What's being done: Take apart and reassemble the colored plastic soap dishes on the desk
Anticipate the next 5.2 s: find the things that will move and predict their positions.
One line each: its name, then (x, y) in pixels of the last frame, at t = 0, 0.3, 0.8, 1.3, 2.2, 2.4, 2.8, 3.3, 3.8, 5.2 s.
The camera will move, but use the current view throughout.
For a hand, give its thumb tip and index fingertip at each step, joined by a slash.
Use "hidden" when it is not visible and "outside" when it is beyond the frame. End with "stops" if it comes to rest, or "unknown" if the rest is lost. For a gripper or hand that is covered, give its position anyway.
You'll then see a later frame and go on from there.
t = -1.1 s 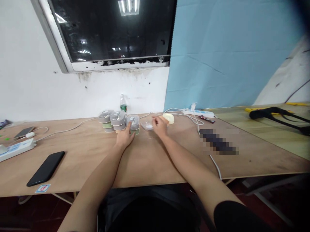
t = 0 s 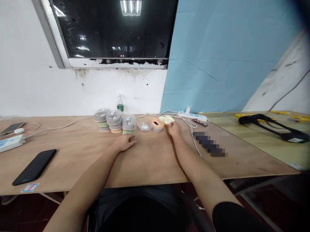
cream soap dish base: (168, 120) (143, 123) (140, 145) (140, 143) (138, 148) (138, 148) (138, 148) hidden hidden hidden
peach slotted soap dish insert: (156, 122) (156, 122) (156, 122) (156, 120) (139, 132) (139, 138) (138, 142) stops
left hand: (135, 141)/(135, 137) (130, 132)/(130, 137) (134, 142)/(132, 143) (133, 140)/(133, 139) (130, 130)/(129, 126) (130, 133)/(130, 139) (131, 135)/(129, 142) (132, 138)/(134, 138) (128, 137)/(130, 136) (133, 132)/(131, 126)
right hand: (168, 124)/(169, 124) (151, 132)/(151, 130) (150, 129)/(149, 130) (160, 125)/(160, 124) (149, 128)/(150, 133) (148, 130)/(152, 139) (146, 136)/(152, 143) (146, 140)/(152, 144) (158, 128)/(160, 125) (149, 129)/(152, 131)

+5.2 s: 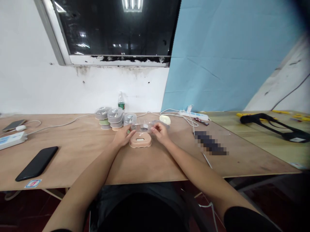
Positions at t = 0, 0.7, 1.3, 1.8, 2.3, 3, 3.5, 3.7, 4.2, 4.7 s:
peach slotted soap dish insert: (140, 140) (140, 140) (141, 140) (140, 139) (144, 129) (131, 117) (129, 115) stops
clear soap dish lid: (142, 128) (141, 136) (141, 136) (140, 135) (144, 126) (131, 114) stops
left hand: (134, 130)/(133, 125) (134, 133)/(128, 142) (133, 132)/(129, 142) (132, 132)/(127, 141) (133, 129)/(132, 129) (133, 131)/(133, 130) (134, 134)/(133, 133) (134, 135)/(133, 134) stops
right hand: (151, 128)/(154, 129) (147, 132)/(153, 140) (146, 133)/(152, 139) (147, 148)/(142, 130) (147, 137)/(149, 121) (128, 122)/(138, 112) (154, 123)/(159, 116) (159, 124)/(164, 119) (168, 121)/(167, 120) (169, 123)/(167, 124)

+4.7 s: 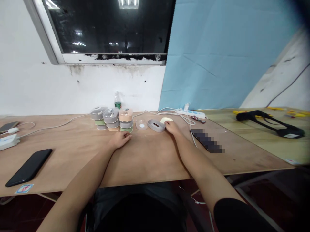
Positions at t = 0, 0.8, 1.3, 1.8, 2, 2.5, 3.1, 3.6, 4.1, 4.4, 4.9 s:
cream soap dish base: (167, 121) (134, 143) (136, 143) (135, 145) (135, 145) (135, 145) hidden hidden hidden hidden hidden
grey slotted soap dish insert: (156, 126) (156, 126) (154, 125) (142, 129) (138, 126) (136, 139) stops
clear soap dish lid: (141, 124) (141, 124) (141, 124) (141, 124) (141, 124) (141, 124) (140, 125) (146, 127) (145, 124) (137, 130) (136, 135)
left hand: (131, 136)/(130, 135) (128, 132)/(128, 137) (129, 138)/(129, 138) (134, 137)/(131, 124) (131, 131)/(130, 127) (130, 133)/(124, 140) (128, 131)/(122, 140) (129, 131)/(125, 138) (129, 131)/(127, 131) (130, 131)/(128, 132) (129, 131)/(123, 139)
right hand: (166, 122)/(164, 123) (141, 142)/(143, 142) (154, 130)/(156, 129) (152, 125)/(155, 129) (146, 128)/(148, 126) (144, 131)/(150, 137) (146, 130)/(142, 126) (147, 131)/(148, 127) (149, 126)/(154, 127) (147, 129)/(147, 126) (144, 128)/(148, 136)

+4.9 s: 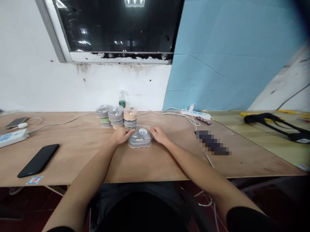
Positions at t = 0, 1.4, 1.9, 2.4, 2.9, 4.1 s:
grey slotted soap dish insert: (139, 140) (141, 143) (153, 131) (148, 131) (145, 130) (144, 125)
clear soap dish lid: (140, 134) (141, 139) (153, 129) (148, 128) (145, 128) (144, 123)
left hand: (134, 130)/(127, 137) (136, 137)/(127, 138) (137, 137)/(127, 140) (137, 137)/(128, 140) (135, 136)/(133, 131) (108, 128)/(96, 125)
right hand: (148, 127)/(152, 135) (146, 134)/(154, 138) (160, 125)/(159, 125) (151, 128)/(153, 126) (146, 133)/(150, 124) (146, 130)/(150, 122)

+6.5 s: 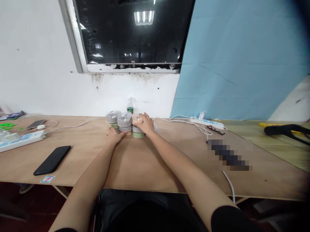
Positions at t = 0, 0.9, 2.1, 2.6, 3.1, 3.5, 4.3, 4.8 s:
peach slotted soap dish insert: (138, 120) (169, 131) (164, 133) (164, 133) (164, 136) (161, 138) (156, 142) (158, 136)
clear soap dish lid: (138, 118) (170, 129) (174, 127) (168, 126) (164, 126) stops
left hand: (126, 131)/(112, 124) (128, 128)/(126, 125) (136, 137)/(136, 137) (137, 138)/(136, 138) (138, 138)/(137, 138) (138, 139)/(137, 138) (158, 153)/(153, 136) (154, 155)/(150, 133)
right hand: (135, 123)/(140, 114) (168, 135)/(171, 128) (174, 126)/(178, 128) (169, 130)/(168, 128) (172, 129)/(171, 123) (164, 131)/(163, 127) (159, 153)/(154, 138) (163, 132)/(166, 135)

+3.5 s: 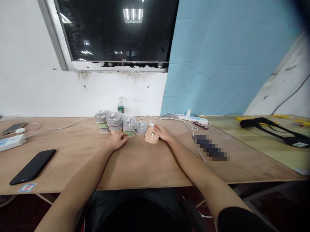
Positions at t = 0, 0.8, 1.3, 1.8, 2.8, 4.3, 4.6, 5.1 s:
cream soap dish base: hidden hidden (149, 145) (150, 144) (152, 144) (178, 126) (177, 125) (173, 126)
peach slotted soap dish insert: (152, 135) (146, 140) (148, 134) (171, 124) (162, 124) stops
left hand: (128, 137)/(127, 137) (147, 150)/(143, 134) (144, 153)/(140, 131) (142, 150)/(142, 139) (145, 153)/(145, 143) (137, 140)/(137, 132) stops
right hand: (154, 128)/(153, 125) (149, 150)/(144, 136) (152, 130)/(155, 132) (170, 124)/(174, 127) (165, 128)/(166, 125) (178, 124)/(180, 124) (177, 126)/(182, 126) (170, 128)/(175, 127)

